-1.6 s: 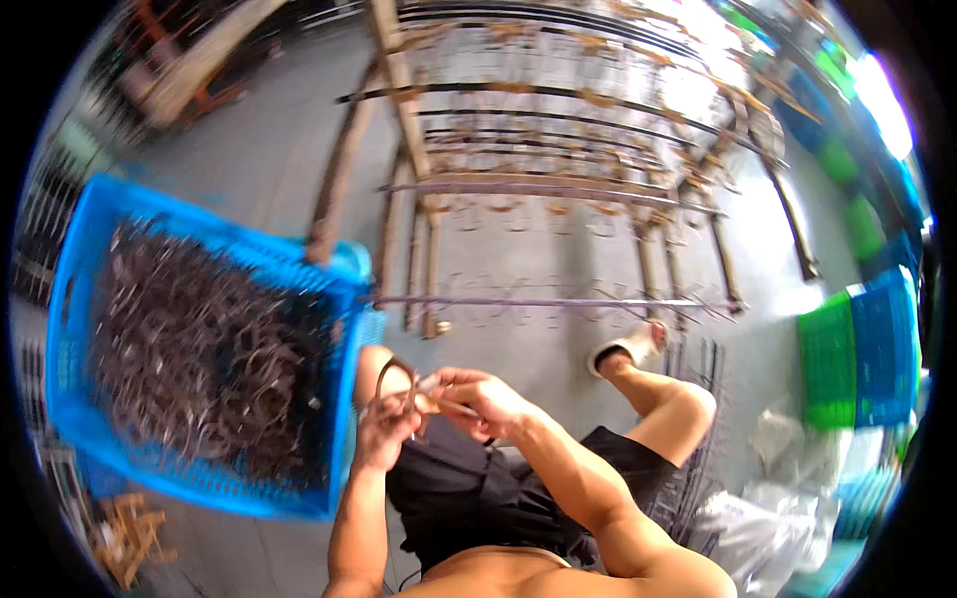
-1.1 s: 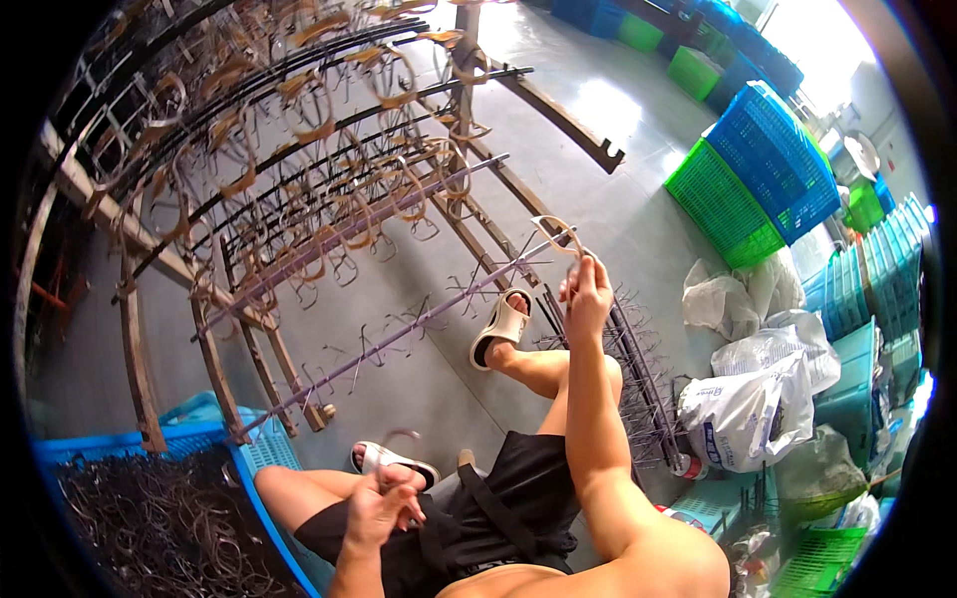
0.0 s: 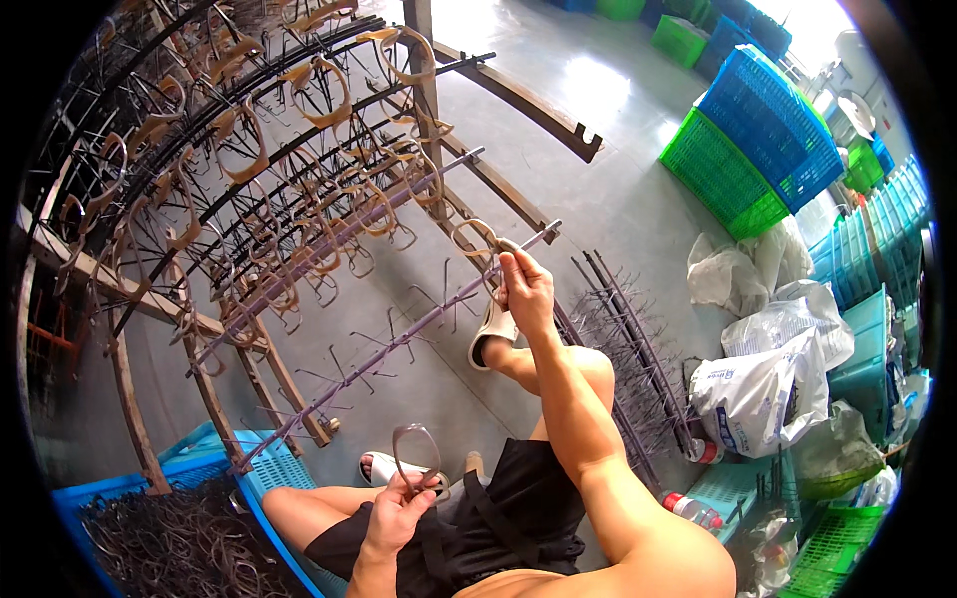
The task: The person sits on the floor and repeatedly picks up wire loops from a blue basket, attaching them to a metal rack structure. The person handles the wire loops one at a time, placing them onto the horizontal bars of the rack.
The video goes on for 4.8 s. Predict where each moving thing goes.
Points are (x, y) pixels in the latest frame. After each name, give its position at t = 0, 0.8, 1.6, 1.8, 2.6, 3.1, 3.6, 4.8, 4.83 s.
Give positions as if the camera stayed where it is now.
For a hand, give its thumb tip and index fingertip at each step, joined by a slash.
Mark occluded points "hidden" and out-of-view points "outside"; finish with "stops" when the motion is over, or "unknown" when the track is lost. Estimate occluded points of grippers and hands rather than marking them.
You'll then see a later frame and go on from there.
brown eyeglass frame: (417, 460) (387, 493) (450, 277) (440, 280) (444, 283) stops
brown eyeglass frame: hidden hidden hidden hidden (230, 530) (390, 504) (419, 478) (386, 324) (382, 325)
brown eyeglass frame: hidden hidden hidden hidden hidden (365, 523) (388, 505) (385, 475) (385, 475)
left hand: (426, 491)/(429, 476) (354, 499)/(359, 485) (250, 514)/(250, 518) (242, 517)/(247, 521) (234, 558)/(241, 551) (356, 521)/(371, 511) (372, 500)/(394, 501) (365, 490)/(380, 491) (365, 490)/(380, 491)
right hand: (503, 256)/(496, 249) (412, 479)/(397, 472) (479, 274)/(471, 275) (467, 278)/(459, 270) (463, 278)/(457, 268) (401, 475)/(384, 451) (413, 454)/(419, 456) (403, 320)/(393, 322) (401, 322)/(390, 323)

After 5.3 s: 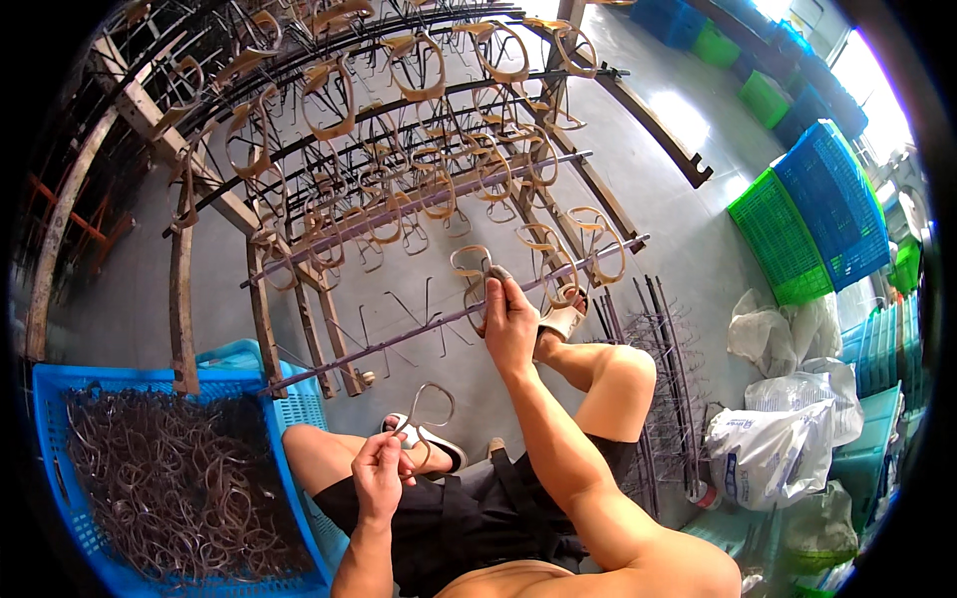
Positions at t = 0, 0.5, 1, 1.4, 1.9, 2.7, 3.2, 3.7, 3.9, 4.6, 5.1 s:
brown eyeglass frame: (422, 420) (427, 426) (435, 310) (433, 300) (411, 313) (432, 307) (420, 310) stops
brown eyeglass frame: hidden hidden hidden hidden hidden (240, 465) (378, 420) (366, 330) (363, 330) (353, 340) (360, 338)
brown eyeglass frame: hidden hidden hidden hidden hidden (263, 501) (298, 461) (316, 458) (322, 455) (319, 453) (340, 490)
left hand: (391, 440)/(404, 440) (387, 443)/(402, 442) (277, 428)/(269, 423) (265, 478)/(259, 466) (274, 503)/(262, 497) (231, 500)/(234, 486) (292, 487)/(290, 461) (304, 475)/(310, 469) (304, 471)/(313, 464) (297, 468)/(306, 458) (332, 487)/(337, 487)
right hand: (492, 282)/(488, 281) (503, 299)/(513, 282) (460, 310)/(452, 318) (453, 294)/(440, 311) (429, 306)/(420, 313) (430, 325)/(439, 316) (375, 411)/(374, 414) (383, 331)/(373, 329) (382, 328)/(371, 326) (362, 333)/(361, 341) (357, 478)/(344, 459)

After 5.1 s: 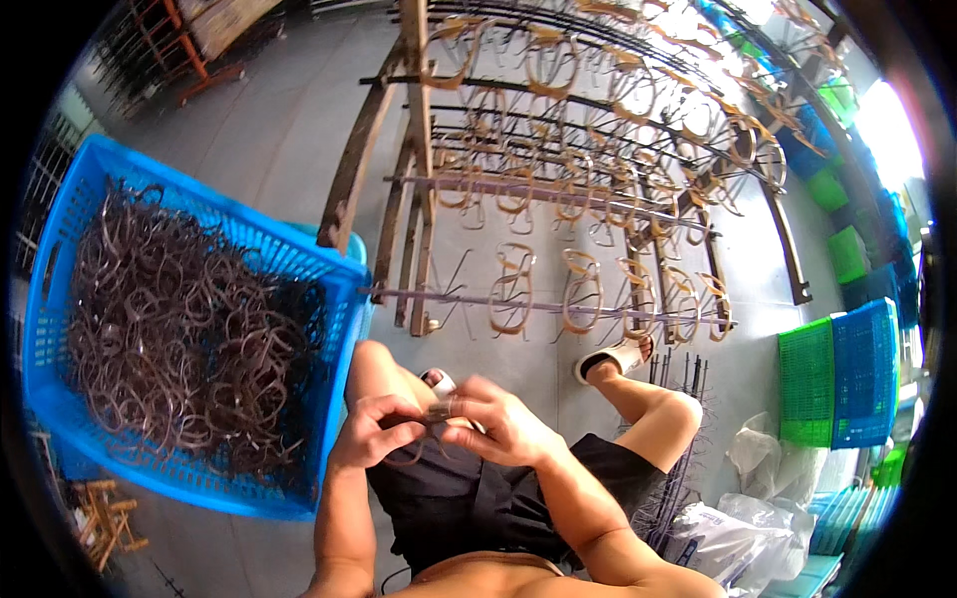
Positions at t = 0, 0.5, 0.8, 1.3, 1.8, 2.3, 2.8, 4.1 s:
brown eyeglass frame: (419, 426) (463, 285) (459, 282) (439, 284) (442, 278) (450, 279) (477, 316) (477, 316)
brown eyeglass frame: hidden hidden hidden hidden hidden (282, 464) (280, 400) (720, 316)
left hand: (418, 421)/(418, 422) (317, 414)/(310, 418) (312, 443)/(303, 437) (317, 473)/(302, 442) (318, 479)/(316, 473) (278, 454)/(278, 447) (255, 411)/(263, 411) (258, 380)/(246, 382)
right hand: (454, 421)/(450, 396) (471, 288)/(462, 291) (470, 281)/(454, 289) (439, 279)/(447, 268) (446, 275)/(449, 266) (447, 302)/(444, 300) (444, 378)/(455, 377) (733, 324)/(727, 322)

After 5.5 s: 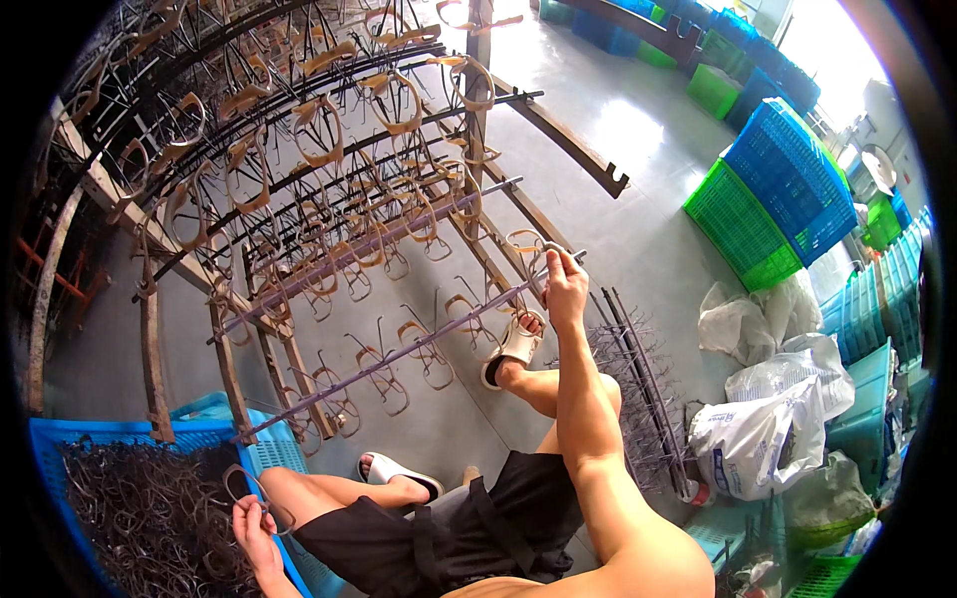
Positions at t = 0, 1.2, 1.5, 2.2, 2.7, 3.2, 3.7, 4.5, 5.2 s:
brown eyeglass frame: (257, 499) (328, 481) (401, 413) (494, 278) (490, 278) (481, 289) (480, 289) (491, 287) (491, 287)
brown eyeglass frame: hidden hidden hidden hidden hidden hidden (241, 526) (242, 493) (245, 493)
left hand: (251, 504)/(253, 500) (323, 478)/(317, 469) (315, 479)/(315, 464) (235, 530)/(226, 523) (269, 550)/(257, 543) (240, 533)/(227, 522) (230, 518)/(231, 513) (222, 533)/(223, 525) (241, 534)/(237, 529)
right hand: (553, 253)/(544, 250) (470, 325)/(476, 310) (398, 413)/(388, 411) (518, 271)/(509, 274) (515, 268)/(507, 272) (495, 284)/(490, 277) (493, 281)/(489, 276) (313, 471)/(302, 457) (246, 466)/(251, 471)

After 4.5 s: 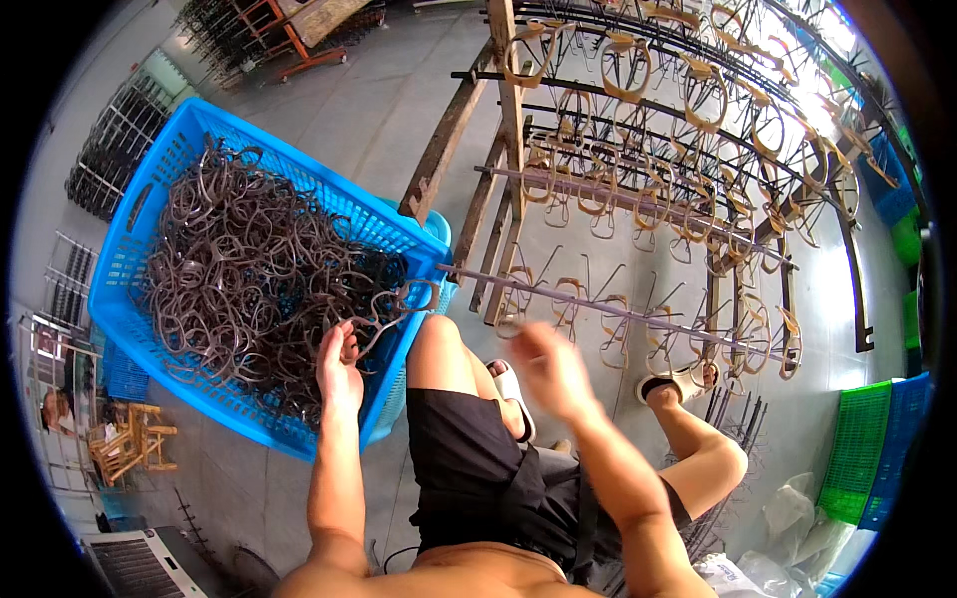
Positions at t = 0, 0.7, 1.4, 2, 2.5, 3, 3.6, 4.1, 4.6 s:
brown eyeglass frame: (392, 311) (412, 317) (497, 387) (649, 359) (713, 319) (712, 312) (694, 307) (713, 314) (714, 316)
brown eyeglass frame: hidden hidden (442, 363) (558, 298) (617, 383) (622, 393) (622, 387) (607, 380) (685, 306)
left hand: (333, 330)/(340, 323) (358, 346)/(357, 338) (409, 365)/(420, 372) (557, 378)/(561, 369) (559, 384)/(561, 399) (571, 386)/(571, 401) (567, 380)/(568, 397) (539, 370)/(546, 389) (442, 319)/(430, 311)
right hand: (515, 353)/(516, 334) (448, 298)/(444, 305) (538, 335)/(537, 301) (609, 399)/(649, 354) (729, 326)/(725, 321) (729, 324)/(717, 319) (709, 312)/(702, 310) (716, 333)/(724, 327) (691, 327)/(689, 316)

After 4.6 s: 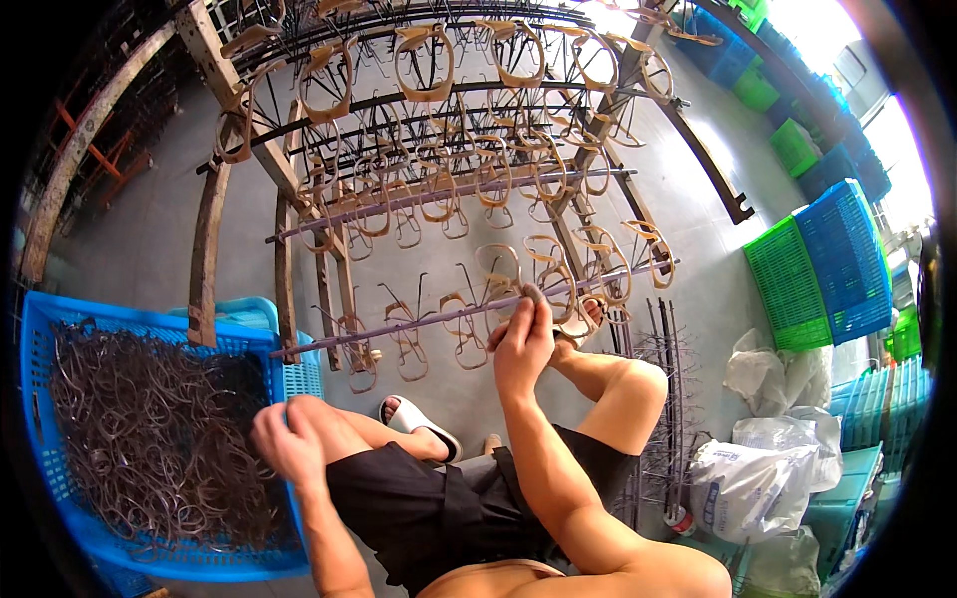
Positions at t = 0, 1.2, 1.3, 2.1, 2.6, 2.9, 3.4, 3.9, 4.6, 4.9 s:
brown eyeglass frame: (504, 287) (477, 288) (477, 287) (483, 287) stops
brown eyeglass frame: hidden (216, 436) (214, 439) (310, 432) (411, 476) (424, 372) (428, 298) (413, 303) (403, 306) (406, 306)
brown eyeglass frame: hidden hidden hidden hidden hidden hidden hidden (255, 464) (261, 447) (238, 451)
left hand: (293, 408)/(281, 404) (228, 451)/(207, 443) (223, 453)/(205, 444) (327, 464)/(323, 455) (382, 497)/(391, 497) (291, 441)/(268, 423) (265, 452)/(253, 435) (252, 464)/(247, 465) (259, 455)/(258, 453) (238, 462)/(228, 456)
right hand: (525, 301)/(520, 289) (495, 283)/(484, 287) (497, 282)/(487, 286) (499, 301)/(491, 308) (420, 450)/(409, 432) (432, 362)/(419, 364) (446, 297)/(435, 306) (437, 303)/(424, 316) (412, 306)/(406, 306) (413, 304)/(411, 307)

